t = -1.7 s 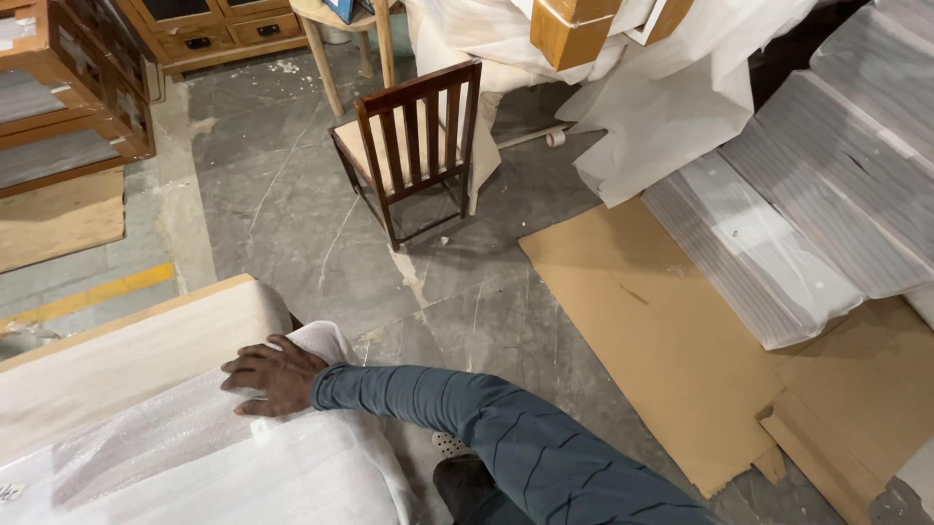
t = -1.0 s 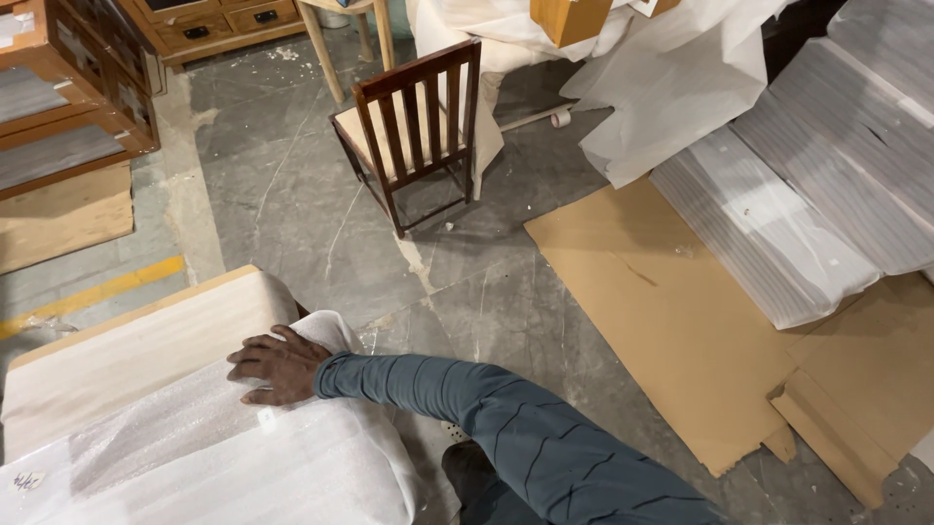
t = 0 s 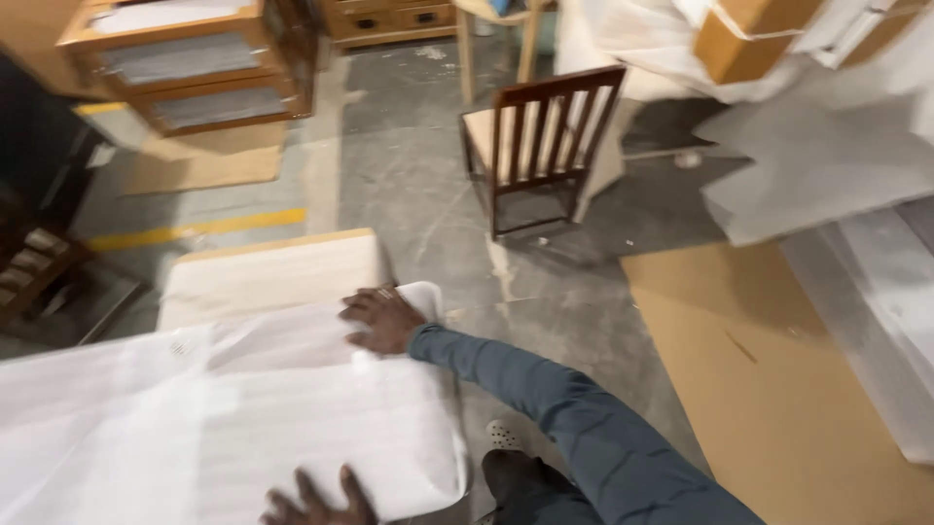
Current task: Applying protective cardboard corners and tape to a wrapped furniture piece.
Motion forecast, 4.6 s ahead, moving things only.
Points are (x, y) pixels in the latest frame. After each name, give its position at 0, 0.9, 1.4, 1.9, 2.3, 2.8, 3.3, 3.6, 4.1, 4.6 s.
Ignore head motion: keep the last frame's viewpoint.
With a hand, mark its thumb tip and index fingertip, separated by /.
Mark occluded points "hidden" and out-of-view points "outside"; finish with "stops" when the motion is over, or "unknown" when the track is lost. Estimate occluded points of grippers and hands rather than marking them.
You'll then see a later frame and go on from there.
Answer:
right hand: (346, 339)/(342, 312) (370, 343)/(366, 320) stops

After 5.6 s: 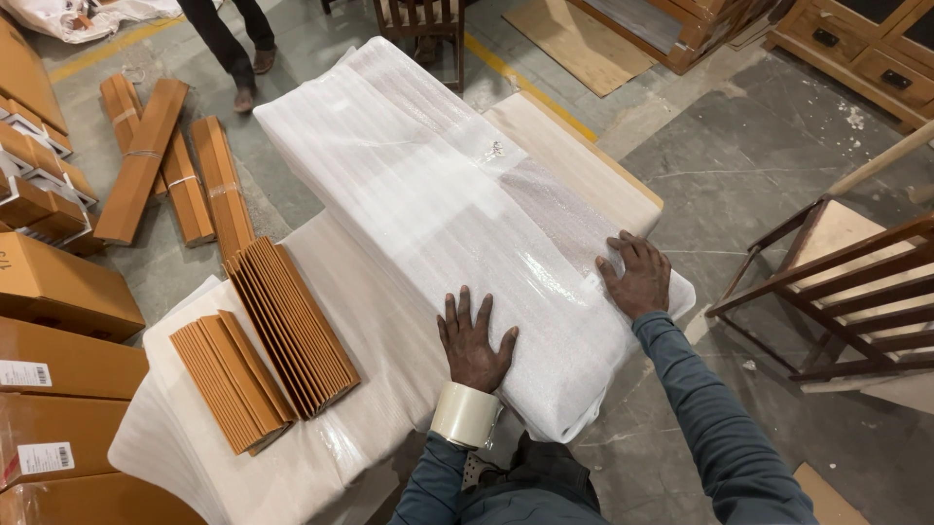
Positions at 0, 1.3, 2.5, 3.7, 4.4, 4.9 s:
roll of clear packing tape: (466, 416) (463, 412) (483, 425) (552, 380) (542, 453) (521, 427)
foam-lined cardboard corner protector: hidden hidden (492, 239) (559, 270) (574, 273) (574, 273)
foam-lined cardboard corner protector: hidden hidden (470, 197) (524, 235) (535, 236) (535, 236)
foam-lined cardboard corner protector: hidden hidden (444, 164) (501, 206) stops
foam-lined cardboard corner protector: hidden hidden (420, 137) (474, 182) (451, 183) (451, 183)
left hand: (516, 329)/(488, 298) (512, 328)/(487, 296) (518, 325)/(456, 294) (542, 276)/(480, 264) (520, 347)/(453, 342) (458, 347)/(440, 337)
right hand: (599, 262)/(610, 242) (598, 263)/(609, 241) (574, 207)/(571, 192) (533, 192)/(523, 169) (629, 182)/(616, 162) (570, 439)/(528, 384)

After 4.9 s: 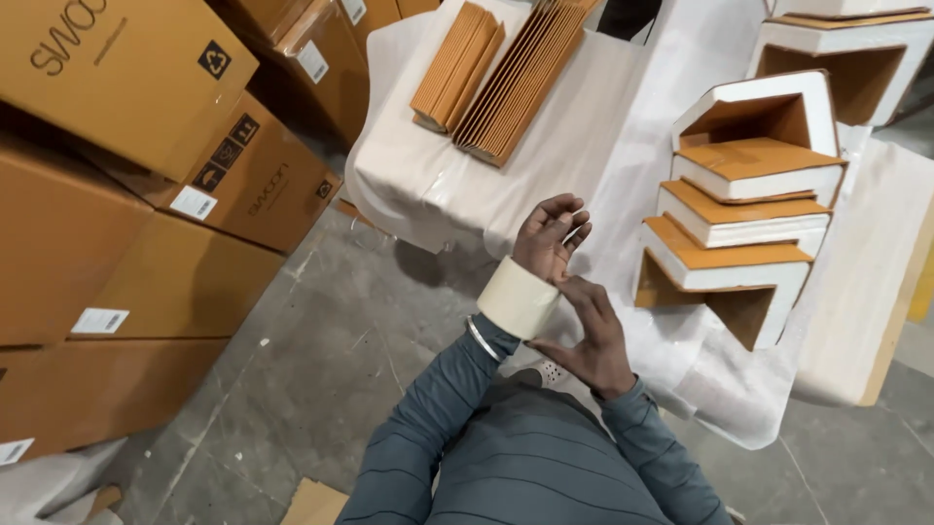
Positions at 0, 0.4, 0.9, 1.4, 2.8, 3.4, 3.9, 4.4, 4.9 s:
roll of clear packing tape: (518, 299) (575, 286) (534, 303) (518, 312) (513, 320) (551, 360) (496, 316) (499, 319) (511, 317)
left hand: (562, 215)/(564, 198) (543, 327)/(557, 315) (510, 292)/(512, 285) (497, 296)/(482, 260) (492, 288)/(497, 283) (448, 272)/(454, 277) (527, 330)/(527, 315) (501, 309)/(526, 310) (492, 331)/(503, 305)
right hand: (528, 343)/(558, 280) (558, 318)/(605, 269) (516, 334)/(554, 280) (502, 338)/(536, 280) (492, 349)/(525, 287) (554, 385)/(564, 335) (477, 307)/(496, 310) (480, 307)/(492, 307) (489, 298)/(499, 308)

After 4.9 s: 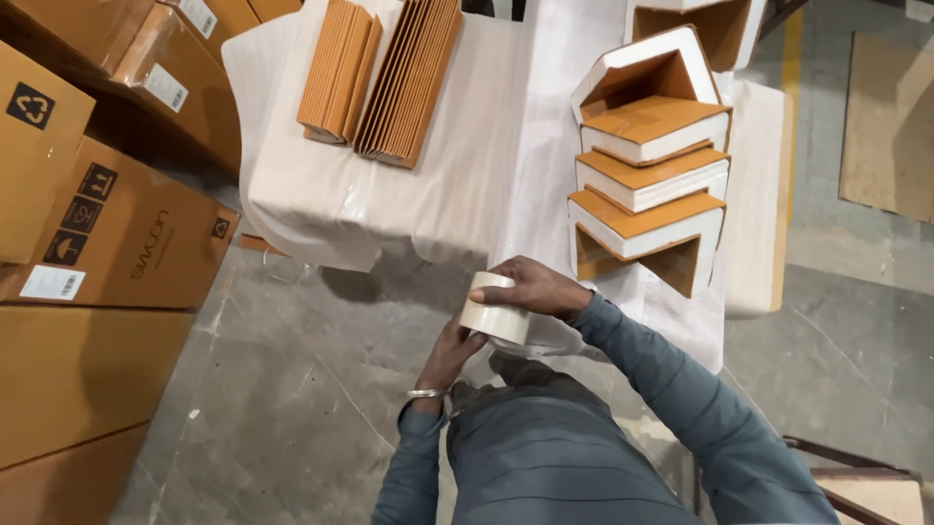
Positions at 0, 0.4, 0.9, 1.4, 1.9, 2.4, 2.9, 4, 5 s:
roll of clear packing tape: (496, 309) (418, 286) (424, 280) (424, 279) (424, 275) (408, 283) (422, 283) (479, 300) (756, 378)
foam-lined cardboard corner protector: (647, 238) (707, 241) (797, 253) (821, 266) (905, 325) (512, 330) (481, 313) (496, 309) (534, 311)
foam-lined cardboard corner protector: (652, 176) (694, 181) (738, 225) stops
foam-lined cardboard corner protector: (655, 127) (676, 131) (690, 173) stops
left hand: (479, 328)/(479, 299) (422, 300)/(431, 278) (424, 289)/(440, 265) (422, 284)/(441, 262) (422, 282)/(441, 260) (408, 293)/(427, 271) (427, 300)/(435, 286) (473, 322)/(482, 312) (495, 348)/(456, 261)
right hand: (477, 300)/(485, 304) (631, 271)/(688, 255) (753, 247)/(808, 239) (761, 288)/(856, 301) (870, 390)/outside (483, 314)/(480, 279) (487, 372)/(485, 282) (517, 366)/(499, 284) (734, 380)/(727, 376)

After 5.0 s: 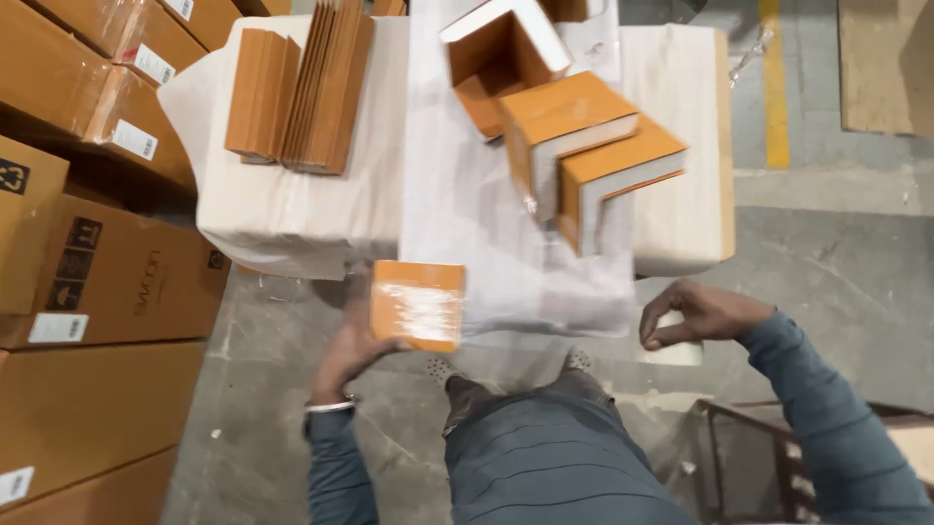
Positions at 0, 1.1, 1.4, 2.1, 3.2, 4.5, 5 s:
roll of clear packing tape: (671, 344) (670, 310) (669, 307) (671, 317) (672, 323) (678, 353) (681, 357)
foam-lined cardboard corner protector: (417, 305) (448, 300) stops
foam-lined cardboard corner protector: (619, 178) (573, 159) (588, 162) (654, 217) (580, 196) (637, 237) (636, 226)
foam-lined cardboard corner protector: (562, 131) (511, 119) (498, 174) stops
left hand: (410, 344)/(364, 265) (542, 174)/(516, 130) (597, 191)/(583, 145) (647, 230)/(615, 164) (587, 246)/(558, 182) (700, 264)/(647, 207) (696, 275)/(649, 220)
right hand: (648, 349)/(645, 346) (654, 316)/(647, 311) (657, 314)/(650, 309) (658, 321)/(652, 316) (659, 327)/(653, 322) (667, 359)/(659, 352) (668, 366)/(658, 357)

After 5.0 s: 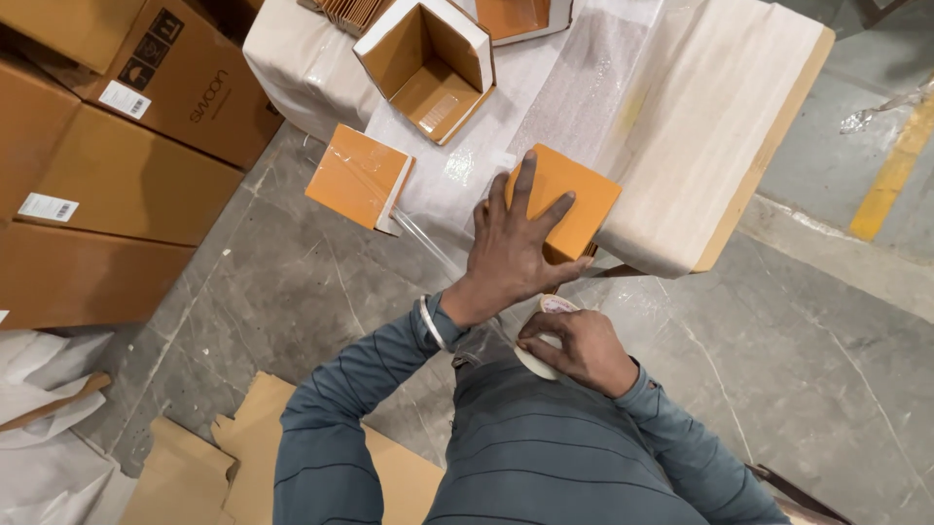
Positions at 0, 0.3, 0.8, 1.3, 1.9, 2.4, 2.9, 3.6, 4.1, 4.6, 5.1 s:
roll of clear packing tape: (543, 344) (540, 344) (570, 328) (593, 293) (590, 300) (594, 301) (596, 287) (617, 292) (609, 284) (620, 281) (588, 262)
foam-lined cardboard corner protector: (562, 204) (552, 249) (555, 244) (551, 254) (556, 259) (560, 260) (541, 257) (542, 258) (535, 257) (545, 240) (530, 233)
left hand: (588, 272)/(571, 200) (557, 290)/(542, 244) (544, 241)/(521, 235) (564, 227)/(540, 223) (585, 328)/(499, 284) (586, 319)/(506, 294) (572, 310)/(490, 276) (568, 308)/(501, 272) (563, 304)/(495, 274) (614, 320)/(601, 240) (600, 306)/(580, 227)
right hand: (525, 345)/(524, 335) (523, 345)/(525, 337) (546, 320)/(548, 315) (572, 288)/(572, 286) (571, 295)/(571, 293) (579, 294)/(580, 296) (580, 284)/(581, 283) (605, 291)/(605, 288) (598, 283)/(599, 280) (615, 296)/(616, 262) (581, 282)/(594, 237)

